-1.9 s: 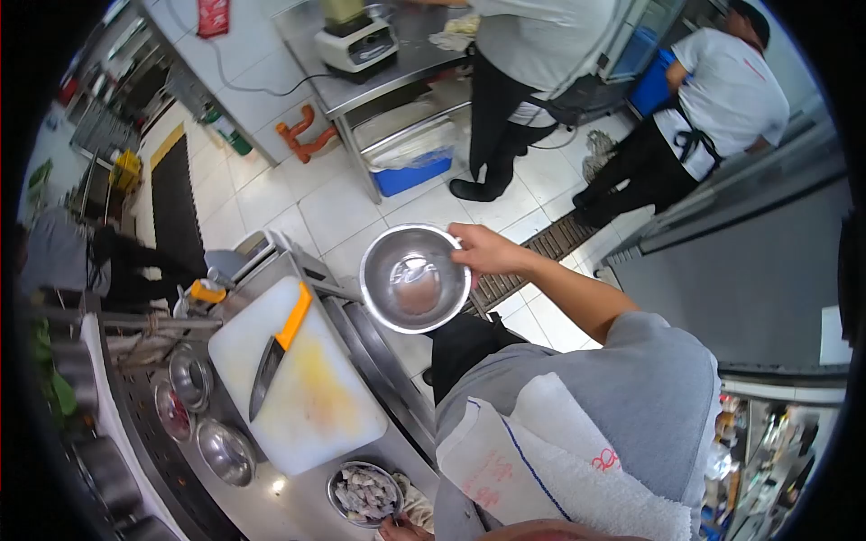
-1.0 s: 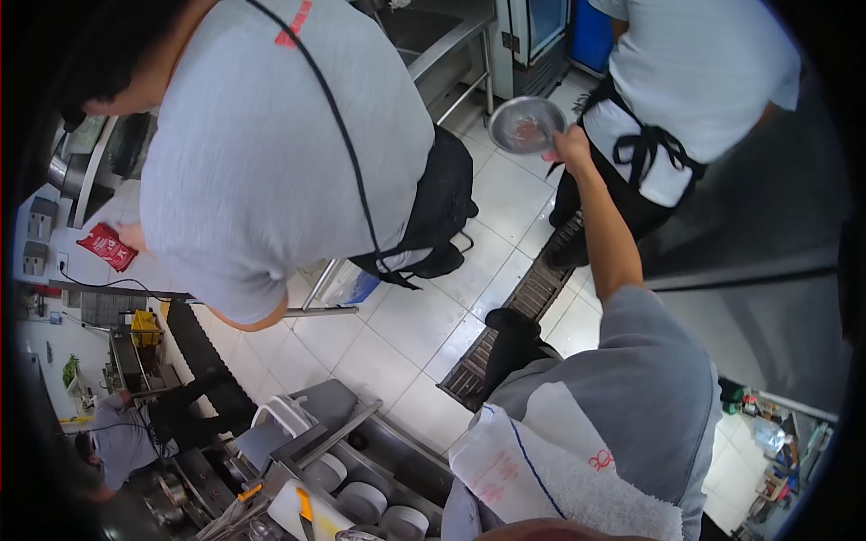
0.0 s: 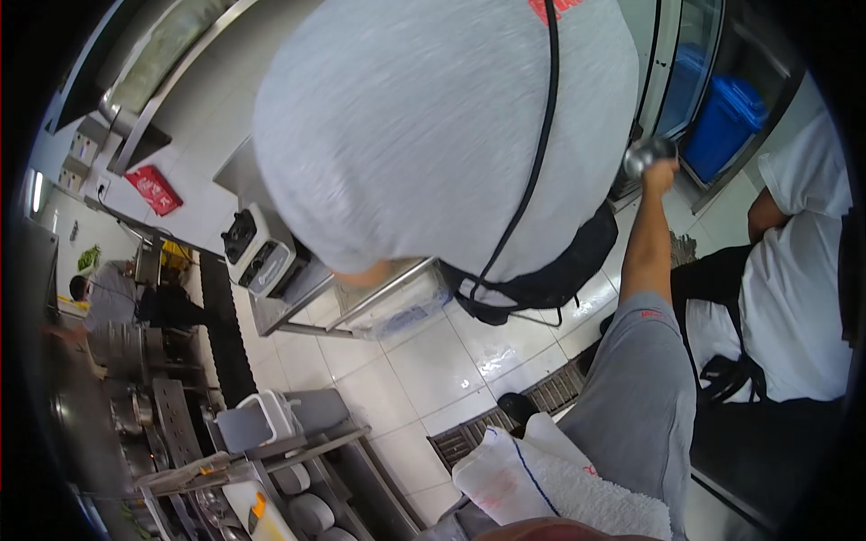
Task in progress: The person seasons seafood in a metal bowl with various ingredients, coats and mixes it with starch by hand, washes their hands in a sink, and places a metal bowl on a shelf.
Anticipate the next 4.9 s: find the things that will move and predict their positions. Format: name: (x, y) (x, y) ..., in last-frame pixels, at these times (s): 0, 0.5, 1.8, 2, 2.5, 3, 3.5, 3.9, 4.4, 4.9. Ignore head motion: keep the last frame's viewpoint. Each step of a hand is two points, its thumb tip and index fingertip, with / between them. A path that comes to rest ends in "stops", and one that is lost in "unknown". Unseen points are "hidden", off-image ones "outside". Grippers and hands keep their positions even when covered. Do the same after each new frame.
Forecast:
small steel bowl: (648, 156) (539, 404) hidden hidden hidden hidden hidden hidden hidden hidden
left hand: (342, 504)/(341, 502) outside outside outside outside outside outside outside outside outside
right hand: (653, 166)/(676, 169) (553, 405)/(560, 388) outside outside outside outside outside outside outside outside

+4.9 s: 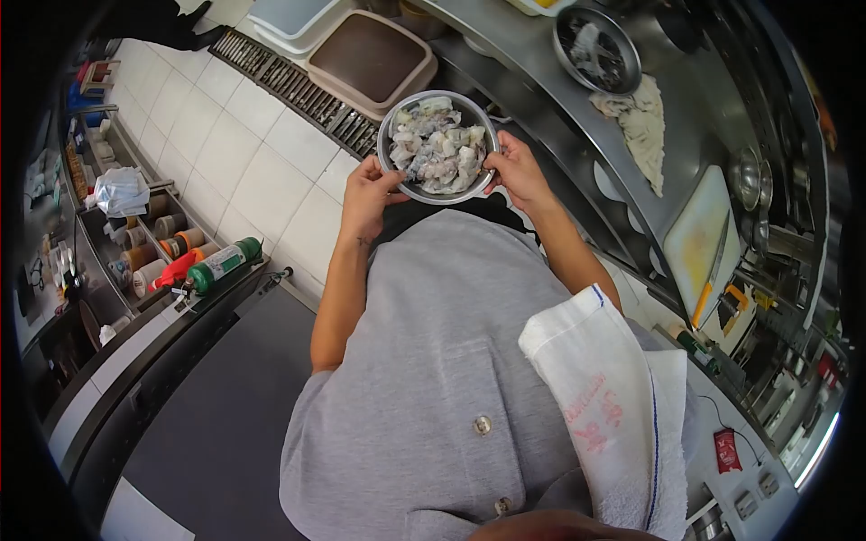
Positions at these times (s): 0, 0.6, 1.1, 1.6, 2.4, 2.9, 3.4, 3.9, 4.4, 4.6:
shallow steel bowl: (438, 147) (289, 109) (187, 66) (154, 41) hidden outside outside hidden hidden hidden
raw seafood pieces: (437, 147) (288, 110) (184, 66) (151, 40) hidden outside outside hidden hidden hidden
left hand: (403, 172)/(395, 173) (267, 145)/(268, 129) (173, 93)/(173, 86) (137, 61)/(142, 53) unknown
right hand: (484, 161)/(483, 151) (326, 101)/(332, 90) (201, 18)/(206, 14) outside unknown

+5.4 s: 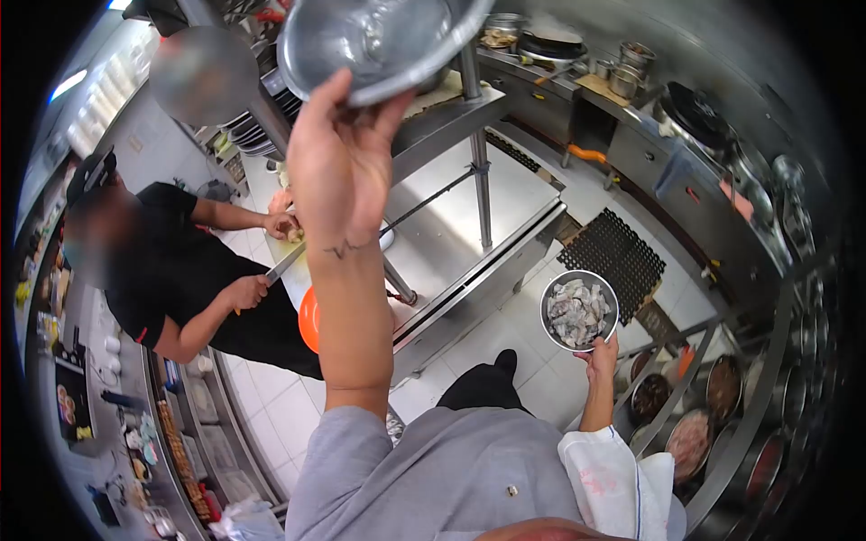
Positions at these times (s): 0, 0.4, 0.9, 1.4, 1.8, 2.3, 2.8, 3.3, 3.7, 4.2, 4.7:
shallow steel bowl: (379, 38) (320, 35) (320, 35) hidden hidden hidden hidden hidden hidden hidden hidden
steel mixing bowl: (579, 310) (591, 248) (604, 207) (566, 146) (520, 102) (458, 67) (409, 62) (390, 60) stops
raw seafood pieces: (578, 311) (589, 248) (603, 207) (564, 145) (519, 110) (458, 79) (410, 72) (390, 67) stops
metal spoon: hidden hidden hidden hidden hidden hidden hidden (362, 79) (363, 61) (355, 72) (356, 70)
left hand: (338, 73)/(355, 55) (385, 76)/(358, 63) (594, 209)/(589, 211) (553, 151)/(551, 153) (514, 122)/(511, 121) (460, 89)/(455, 89) (411, 79)/(408, 78) (394, 68)/(391, 67) stops
right hand: (594, 340)/(602, 319) (612, 268)/(615, 250) (629, 219)/(623, 205) (590, 145)/(579, 140) (543, 107)/(531, 104) (473, 71)/(461, 72) (415, 58)/(412, 65) (359, 73)/(359, 74) (366, 62)/(364, 64) (357, 71)/(356, 73) (359, 66)/(358, 70)

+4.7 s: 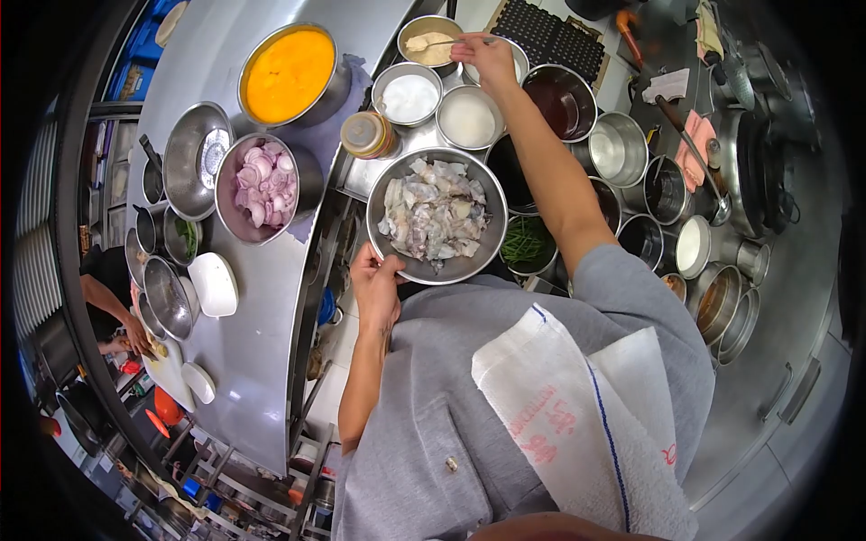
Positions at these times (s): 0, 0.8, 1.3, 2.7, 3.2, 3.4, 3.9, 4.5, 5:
steel mixing bowl: (437, 215) (465, 161) (454, 213) (486, 129) (413, 253) (368, 281) (350, 306) (394, 269) (409, 282)
raw seafood pieces: (434, 211) (463, 161) (453, 209) (483, 129) (414, 249) (372, 277) (354, 304) (400, 269) (413, 281)
metal spoon: (440, 43) (505, 95) (525, 70) (539, 68) (531, 79) (548, 96) (519, 103) hidden hidden
left hand: (399, 257)/(391, 258) (430, 203)/(427, 194) (412, 256)/(408, 245) (443, 163)/(440, 156) (372, 291)/(370, 266) (341, 319)/(337, 298) (320, 339)/(317, 324) (361, 316)/(358, 281) (379, 323)/(377, 284)
right hand: (469, 35)/(459, 38) (563, 99)/(550, 91) (553, 67)/(544, 65) (559, 57)/(552, 54) (549, 89)/(559, 79) (566, 125)/(576, 118) (607, 292)/(603, 286) (678, 197)/(683, 194) (711, 400)/(724, 396)

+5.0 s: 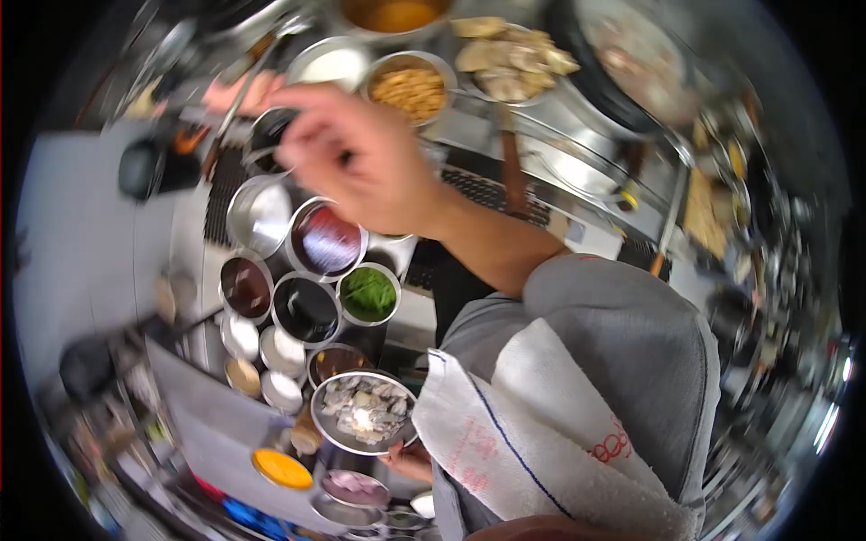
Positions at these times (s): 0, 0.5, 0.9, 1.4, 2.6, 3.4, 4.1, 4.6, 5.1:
steel mixing bowl: (365, 413) (426, 437) (472, 440) (477, 434) (448, 377) (398, 393) (439, 399) (417, 371) (397, 361)
raw seafood pieces: (365, 408) (430, 433) (475, 437) (478, 431) (449, 371) (401, 388) (440, 395) (421, 365) (400, 356)
long ladle with wooden handle: (673, 216) (686, 234) (740, 270) (775, 201) hidden (752, 111) outside outside (674, 14)
left hand: (391, 443)/(368, 435) (449, 472)/(420, 458) (488, 474)/(460, 461) (499, 467)/(468, 457) (491, 420)/(442, 406) (438, 434)/(391, 425) (488, 427)/(447, 422) (467, 414)/(416, 402) (430, 408)/(396, 393)
right hand: (292, 151)/(281, 113) (662, 274)/(668, 269) (702, 283)/(704, 282) (738, 191)/(733, 182) outside (736, 121)/(739, 123) outside outside (745, 65)/(739, 67)

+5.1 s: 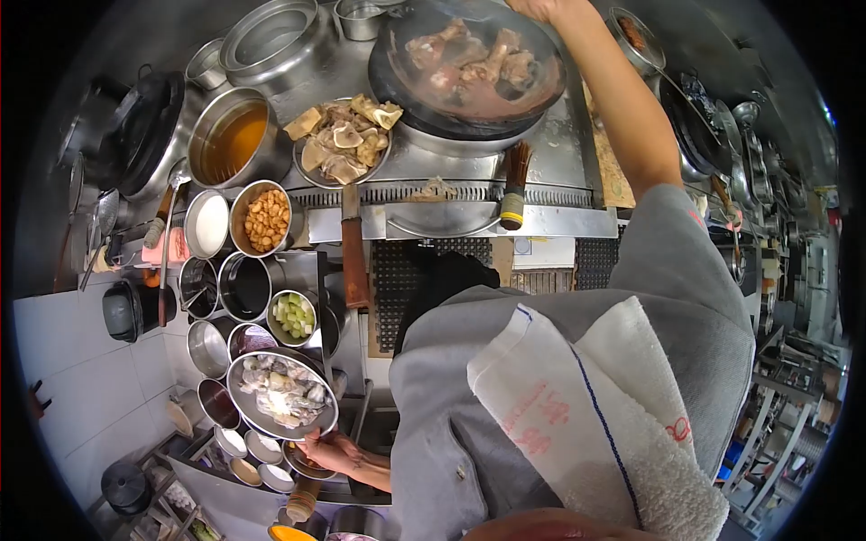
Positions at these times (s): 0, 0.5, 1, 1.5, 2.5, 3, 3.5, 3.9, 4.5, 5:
steel mixing bowl: (281, 395) (280, 400) (302, 408) (295, 391) (266, 380) (277, 379) (275, 392) (271, 391) (277, 410) (271, 389)
raw seafood pieces: (283, 391) (283, 396) (301, 402) (295, 386) (268, 375) (277, 374) (277, 389) (273, 387) (279, 405) (272, 384)
long ladle with wooden handle: (378, 2) (510, 17) (272, 33) (270, 34) (500, 6) outside outside outside outside outside
left hand: (313, 428)/(292, 419) (315, 432)/(290, 425) (341, 430)/(314, 431) (332, 418)/(305, 417) (296, 414)/(276, 407) (313, 416)/(285, 408) (320, 420)/(295, 410) (309, 427)/(283, 415) (314, 440)/(294, 433) (308, 426)/(282, 412)
right hand: outside (500, 10)/(507, 10) (277, 32)/(282, 29) (285, 16)/(289, 18) (521, 22)/(524, 21) outside outside outside outside outside

